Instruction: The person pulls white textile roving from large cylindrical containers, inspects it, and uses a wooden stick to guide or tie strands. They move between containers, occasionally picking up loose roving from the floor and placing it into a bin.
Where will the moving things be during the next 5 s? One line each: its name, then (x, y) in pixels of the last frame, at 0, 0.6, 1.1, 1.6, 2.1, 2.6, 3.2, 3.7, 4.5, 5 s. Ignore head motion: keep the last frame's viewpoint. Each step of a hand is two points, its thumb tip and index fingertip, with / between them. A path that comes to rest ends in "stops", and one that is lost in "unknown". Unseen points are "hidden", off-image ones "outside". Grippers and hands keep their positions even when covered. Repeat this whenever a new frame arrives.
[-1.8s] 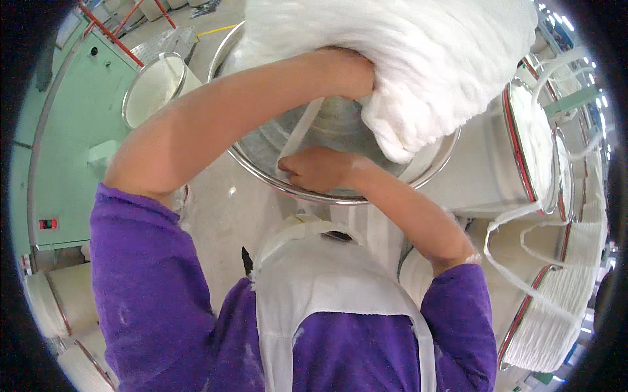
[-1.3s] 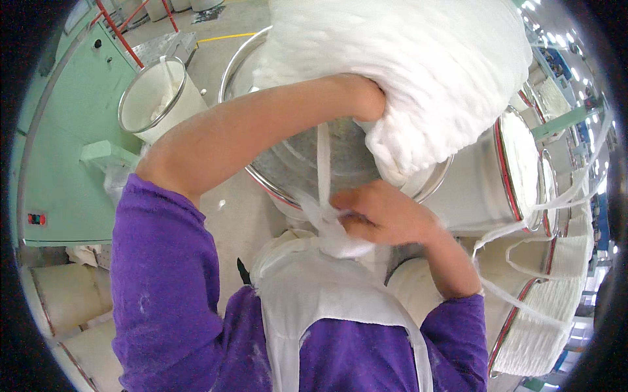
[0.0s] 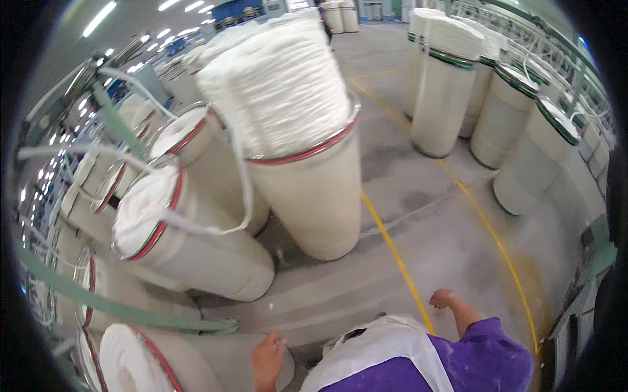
tall red-rimmed can heaped with white roving: hidden (300, 62) (300, 62) (300, 62) (300, 62) (297, 62) (298, 65) (308, 61) (324, 62) (342, 73)
left hand: (284, 343)/(276, 336) (345, 260)/(340, 262) (395, 144)/(394, 144) (353, 181)/(351, 182) (335, 123)/(332, 128) (393, 128)/(396, 131) (395, 116)/(396, 120) (402, 123)/(402, 127) (423, 140)/(423, 142) (450, 159)/(450, 162)
right hand: (429, 304)/(432, 305) (455, 258)/(455, 263) (463, 216)/(462, 220) (402, 93)/(401, 94) (329, 54)/(326, 54) (292, 48)/(292, 47) (292, 49)/(292, 48) (322, 42)/(323, 43) (333, 51)/(332, 50) (335, 72)/(333, 73)

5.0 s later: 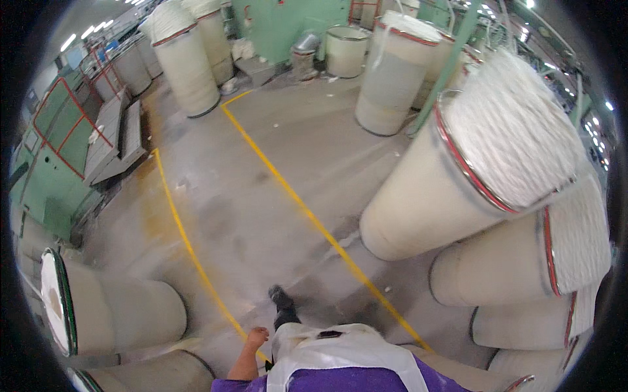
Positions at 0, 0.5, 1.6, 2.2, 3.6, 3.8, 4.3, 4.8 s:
tall red-rimmed can heaped with white roving: (486, 382) hidden (325, 238) (309, 172) (341, 40) stops
thin tail strand of white roving: (381, 49) (381, 49) (381, 49) (381, 49) (379, 40) stops
left hand: (267, 333)/(268, 331) (214, 251)/(214, 254) (243, 108)/(243, 109) (326, 71)/(328, 72) (377, 40)/(380, 47) (373, 40)/(376, 46) (373, 39)/(374, 43) (370, 38)/(371, 42)
right hand: (508, 341)/(508, 342) (453, 196)/(457, 199) (364, 215)/(369, 236) (344, 162)/(339, 171) outside outside outside outside

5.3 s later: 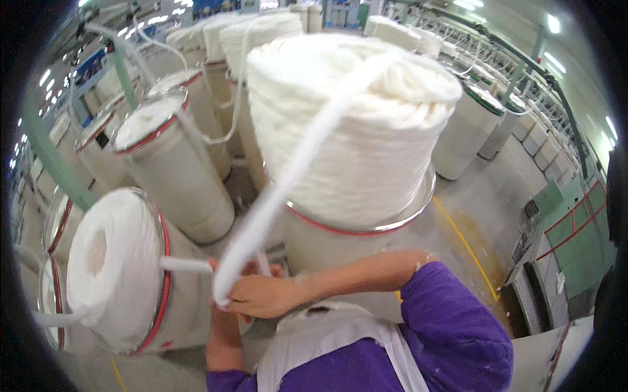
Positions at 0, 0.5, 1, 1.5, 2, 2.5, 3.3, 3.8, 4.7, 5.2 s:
thin tail strand of white roving: (196, 267) (202, 273) (202, 276) (205, 294) (211, 296) (213, 290) (207, 281) (199, 280) (186, 273) (179, 275)
long thick strand of white roving: (299, 162) (290, 178) (292, 171) (322, 175) (322, 175) (310, 214) (299, 219) (283, 229) (286, 214) (236, 243)
thin wooden stick: hidden hidden hidden hidden hidden hidden hidden hidden (288, 286) (258, 274)
left hand: (211, 262)/(259, 260) (242, 253)/(251, 252) (231, 257)/(240, 257) (235, 288)/(236, 277) (241, 309)/(244, 300) (247, 304)/(255, 296) (259, 289)/(258, 277) (244, 278)/(236, 263) (225, 266)/(220, 248) (211, 272)/(221, 259)
right hand: (224, 305)/(227, 306) (290, 277)/(280, 247) (266, 302)/(265, 308) (349, 318)/(345, 319) (348, 298)/(341, 291) (286, 259)/(288, 261) (268, 281)/(275, 275) (274, 304)/(269, 291) (305, 286)/(291, 286) (266, 281)/(255, 282)

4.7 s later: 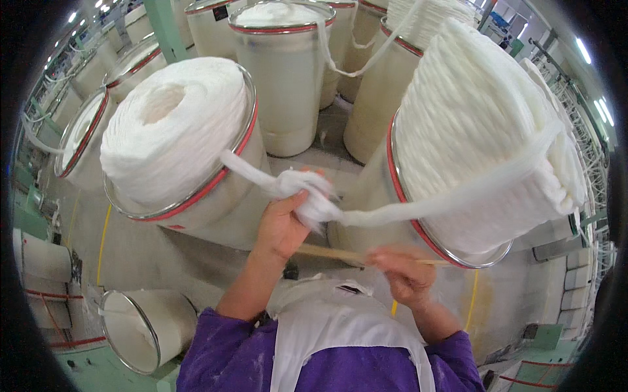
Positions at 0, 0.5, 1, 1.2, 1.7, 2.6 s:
long thick strand of white roving: (451, 201) (428, 207) (420, 195) (422, 192) (409, 191) (411, 209)
thin wooden stick: (361, 258) (342, 228) (347, 215) (355, 218) (358, 223) (366, 240)
left hand: (304, 194)/(307, 172) (294, 194)/(311, 186) (306, 193)/(307, 180) (314, 194)/(316, 178) (303, 203)/(301, 179) (275, 174)/(284, 169)
right hand: (374, 267)/(367, 261) (343, 238)/(336, 235) (385, 242)/(390, 239) (388, 244)/(397, 242) (386, 240)/(399, 233) (369, 249)/(381, 240)

